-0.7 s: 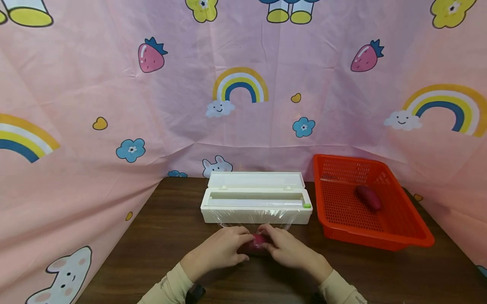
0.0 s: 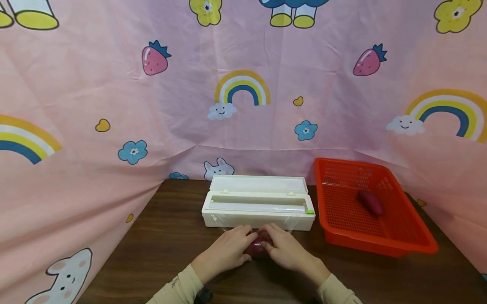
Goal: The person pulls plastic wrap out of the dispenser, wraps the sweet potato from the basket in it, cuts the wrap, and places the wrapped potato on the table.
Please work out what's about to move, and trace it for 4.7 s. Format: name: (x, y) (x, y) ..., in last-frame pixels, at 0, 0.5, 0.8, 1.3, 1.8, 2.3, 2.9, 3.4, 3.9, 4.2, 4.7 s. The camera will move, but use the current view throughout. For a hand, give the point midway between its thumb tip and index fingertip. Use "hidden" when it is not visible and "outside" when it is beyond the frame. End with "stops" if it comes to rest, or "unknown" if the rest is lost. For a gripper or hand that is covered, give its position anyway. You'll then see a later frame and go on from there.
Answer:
green slide cutter: (310, 212) (310, 212) (310, 212) (310, 212) (310, 212) (310, 212) (310, 212) (310, 212) (310, 212) (300, 219) (292, 218)
clear plastic wrap sheet: (257, 226) (258, 230) (258, 233) (258, 231) (259, 231) (263, 234) (267, 238) (259, 239) stops
left hand: (246, 248) (243, 247) (241, 248) (244, 245) (244, 244) (241, 242) (242, 241) (226, 215) (214, 205) (212, 208) (211, 208)
right hand: (252, 237) (251, 248) (252, 252) (253, 245) (254, 241) (267, 228) (307, 212) (307, 213) (308, 214) (305, 218) (301, 220)

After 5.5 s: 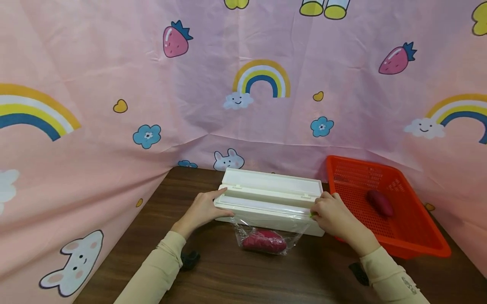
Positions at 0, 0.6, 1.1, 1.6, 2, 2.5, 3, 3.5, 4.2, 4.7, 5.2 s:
green slide cutter: (314, 214) (306, 212) (306, 212) (304, 212) (303, 211) (302, 211) (288, 210) (278, 209) (264, 207) (247, 204) (229, 203)
right hand: (306, 217) (299, 216) (297, 216) (295, 215) (294, 215) (293, 214) (280, 214) (270, 212) (256, 210) (240, 207) (225, 205)

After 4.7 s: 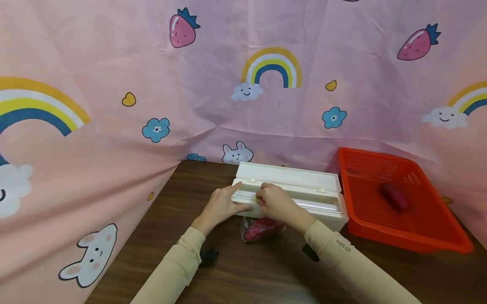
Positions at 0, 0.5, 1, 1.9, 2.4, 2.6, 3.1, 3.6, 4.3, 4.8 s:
purple sweet potato: (263, 229) (263, 229) (263, 229) (258, 235) (256, 232) (257, 240) (274, 261) (296, 261) (286, 258) (291, 256)
green slide cutter: (258, 198) (240, 197) stops
clear plastic wrap sheet: (258, 226) (258, 226) (258, 226) (252, 224) (251, 221) (253, 224) (270, 239) (280, 238) (272, 242) (277, 242)
left hand: (239, 194) (238, 196) (237, 196) (240, 196) (242, 200) (243, 205) (262, 225) (269, 246) (263, 228) (263, 248)
right hand: (251, 201) (236, 199) (228, 197) (257, 230) (253, 227) (255, 233) (266, 248) stops

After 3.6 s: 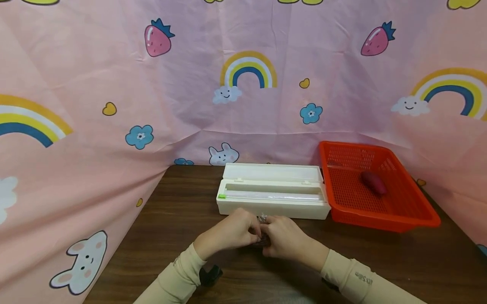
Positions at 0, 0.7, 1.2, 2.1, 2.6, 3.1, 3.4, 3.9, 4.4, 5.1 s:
left hand: (252, 238) (246, 221) (248, 241) (251, 242) (250, 242) (249, 243) (249, 243) (248, 244) (250, 239) (254, 236)
right hand: (255, 241) (254, 239) (253, 241) (253, 238) (262, 226) (264, 226) (260, 231) (251, 238) stops

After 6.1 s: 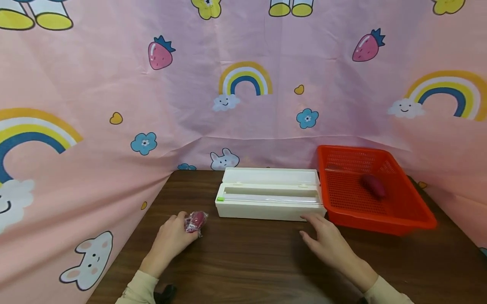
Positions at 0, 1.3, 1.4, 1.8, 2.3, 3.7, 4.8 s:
left hand: (184, 224) (235, 198) (235, 199) (234, 201) (236, 196) (234, 190) (231, 186)
right hand: (292, 224) (296, 200) (295, 200) (294, 201) (294, 200) (301, 194) (302, 192)

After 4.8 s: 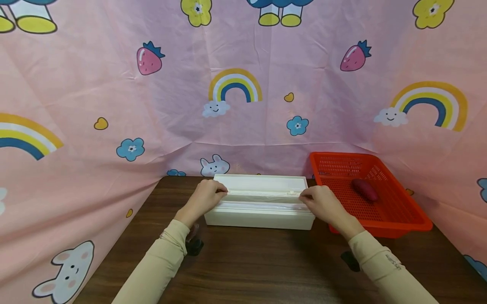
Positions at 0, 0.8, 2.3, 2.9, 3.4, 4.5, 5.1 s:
clear plastic wrap sheet: (263, 198) (265, 197) (265, 197) (265, 195) (265, 191) (265, 188) (266, 186)
left hand: (220, 193) (219, 190) (216, 189) (216, 186) (216, 182) (214, 177) (213, 174)
right hand: (291, 199) (295, 197) (298, 193) (300, 190) (301, 186) (304, 180) (306, 177)

